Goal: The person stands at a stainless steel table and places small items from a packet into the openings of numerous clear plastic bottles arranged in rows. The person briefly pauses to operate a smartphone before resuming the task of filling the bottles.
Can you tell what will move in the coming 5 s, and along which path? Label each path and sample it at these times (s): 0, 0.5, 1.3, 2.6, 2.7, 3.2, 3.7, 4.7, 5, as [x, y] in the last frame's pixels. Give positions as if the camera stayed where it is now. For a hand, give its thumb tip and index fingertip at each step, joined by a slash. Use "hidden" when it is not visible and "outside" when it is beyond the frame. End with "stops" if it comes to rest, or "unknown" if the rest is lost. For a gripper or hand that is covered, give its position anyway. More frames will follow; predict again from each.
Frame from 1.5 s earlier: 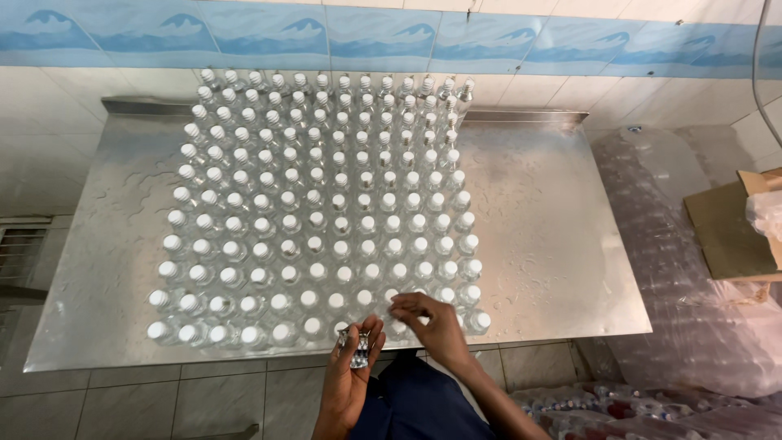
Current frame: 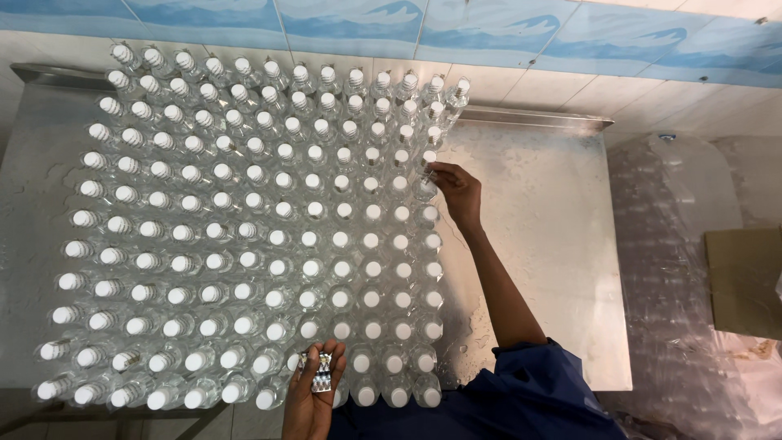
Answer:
bunch of shiny plastic cap seals: [319, 372] [317, 374] [320, 374] [323, 378] [327, 388] outside [327, 431] outside [325, 439]
left hand: [312, 353]/[321, 346] [309, 356]/[318, 348] [313, 356]/[321, 348] [317, 358]/[328, 349] [324, 366]/[338, 357] [310, 427]/[322, 421] [331, 438]/outside outside outside
right hand: [433, 176]/[433, 165] [434, 176]/[429, 167] [435, 180]/[432, 178] [437, 389]/[431, 393] outside outside outside outside outside/[372, 437]

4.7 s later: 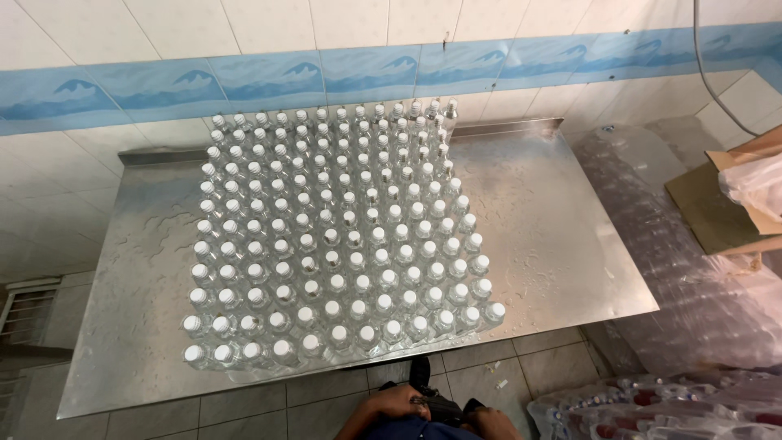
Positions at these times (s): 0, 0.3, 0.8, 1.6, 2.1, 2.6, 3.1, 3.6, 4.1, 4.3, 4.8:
bunch of shiny plastic cap seals: [417, 401] [412, 400] [427, 409] [428, 397] [433, 384] hidden hidden hidden hidden hidden hidden
black smartphone: hidden hidden hidden outside [463, 416] [458, 418] [453, 410] [454, 403] [464, 398] stops
left hand: [426, 414]/[431, 420] [422, 413]/[426, 419] [439, 418]/[441, 428] [441, 401]/[443, 412] [445, 395]/[454, 397] [458, 395]/[458, 406] [465, 388]/[475, 405] [461, 374]/[477, 404] [465, 386]/[478, 403] stops
right hand: [462, 429]/[465, 424] [450, 424]/[450, 411] outside outside outside/[482, 398] outside/[466, 390] [483, 432]/[455, 379] [480, 426]/[452, 374] [492, 391]/[478, 350] [494, 390]/[478, 352] [494, 382]/[477, 354]

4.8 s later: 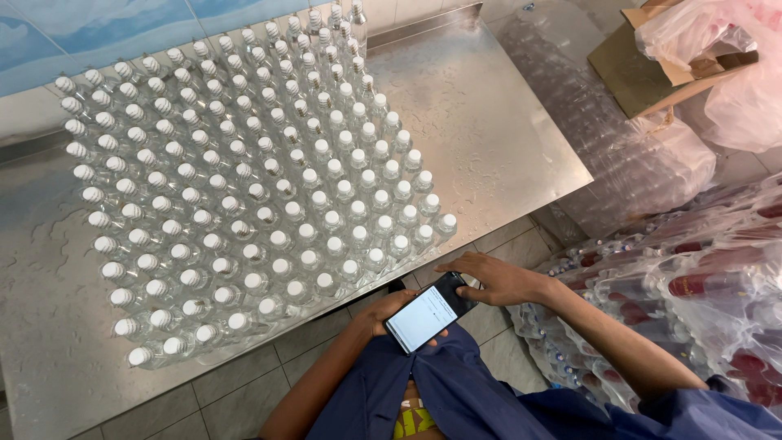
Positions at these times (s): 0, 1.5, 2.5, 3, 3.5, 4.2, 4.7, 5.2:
right hand: [455, 290]/[434, 270] [455, 291]/[438, 275] [453, 318]/[440, 286] [456, 333]/[436, 313] [453, 342]/[438, 315] [465, 332]/[454, 307] [454, 341]/[441, 313] [458, 339]/[444, 310]

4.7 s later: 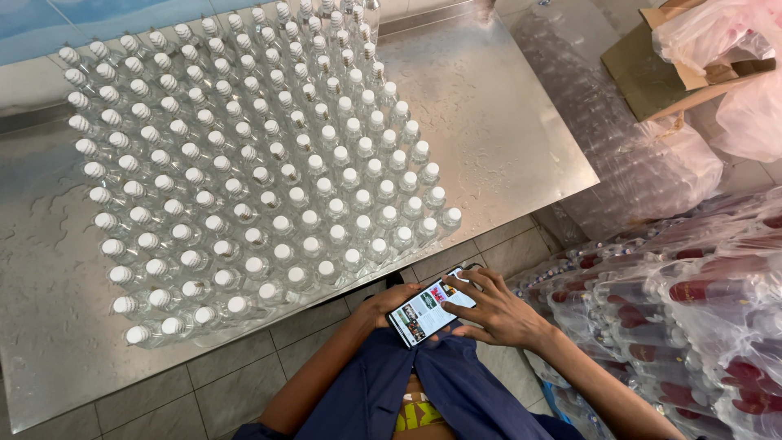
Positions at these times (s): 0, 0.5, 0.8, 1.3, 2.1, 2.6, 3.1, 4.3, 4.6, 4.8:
left hand: [437, 295]/[447, 302] [441, 295]/[451, 303] [444, 295]/[453, 303] [449, 297]/[460, 305] [440, 295]/[449, 305] [438, 294]/[446, 304] [435, 295]/[455, 300] [434, 303]/[445, 306] stops
right hand: [452, 334]/[441, 306] [457, 332]/[444, 303] [459, 333]/[445, 302] [464, 333]/[448, 301] [493, 319]/[477, 298] [495, 317]/[481, 296] [478, 343]/[462, 314] [445, 342]/[433, 279] [468, 330]/[439, 283] [471, 327]/[440, 283]

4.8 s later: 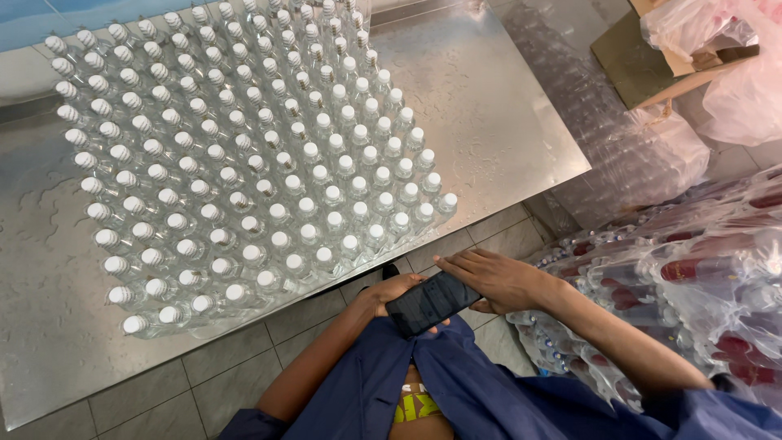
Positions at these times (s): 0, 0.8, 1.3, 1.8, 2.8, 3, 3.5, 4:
black smartphone: [433, 302] [439, 305] [454, 295] [474, 318] [462, 324] [459, 319] [470, 319] hidden
left hand: [436, 291]/[447, 294] [439, 284]/[443, 287] [436, 295]/[429, 301] [459, 322]/[452, 331] [433, 308]/[433, 316] [446, 306]/[443, 314] [463, 307]/[458, 314] [431, 301]/[431, 310]
right hand: [471, 308]/[439, 266] [479, 319]/[457, 279] [488, 319]/[471, 272] [489, 333]/[499, 332] [486, 338]/[503, 340] [471, 334]/[496, 338] [459, 317]/[488, 329] [461, 320]/[469, 309]

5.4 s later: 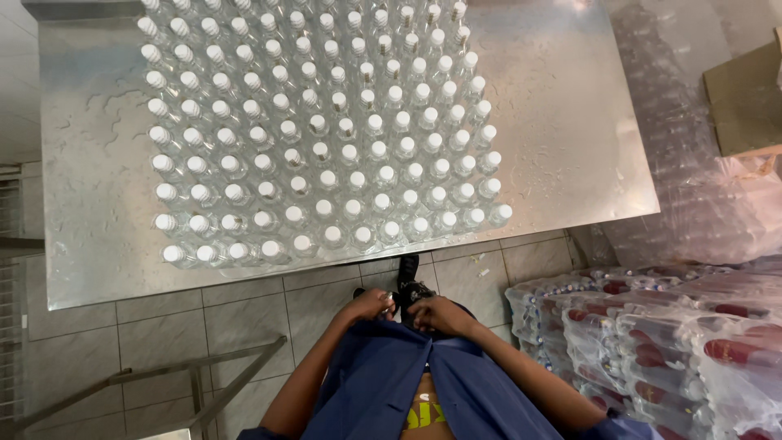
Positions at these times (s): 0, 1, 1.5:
bunch of shiny plastic cap seals: [389, 302] [371, 303] [386, 293]
left hand: [395, 304]/[393, 313] [378, 311]/[375, 314] [393, 300]/[383, 302]
right hand: [418, 325]/[408, 317] [444, 318]/[433, 324] [434, 303]/[427, 300]

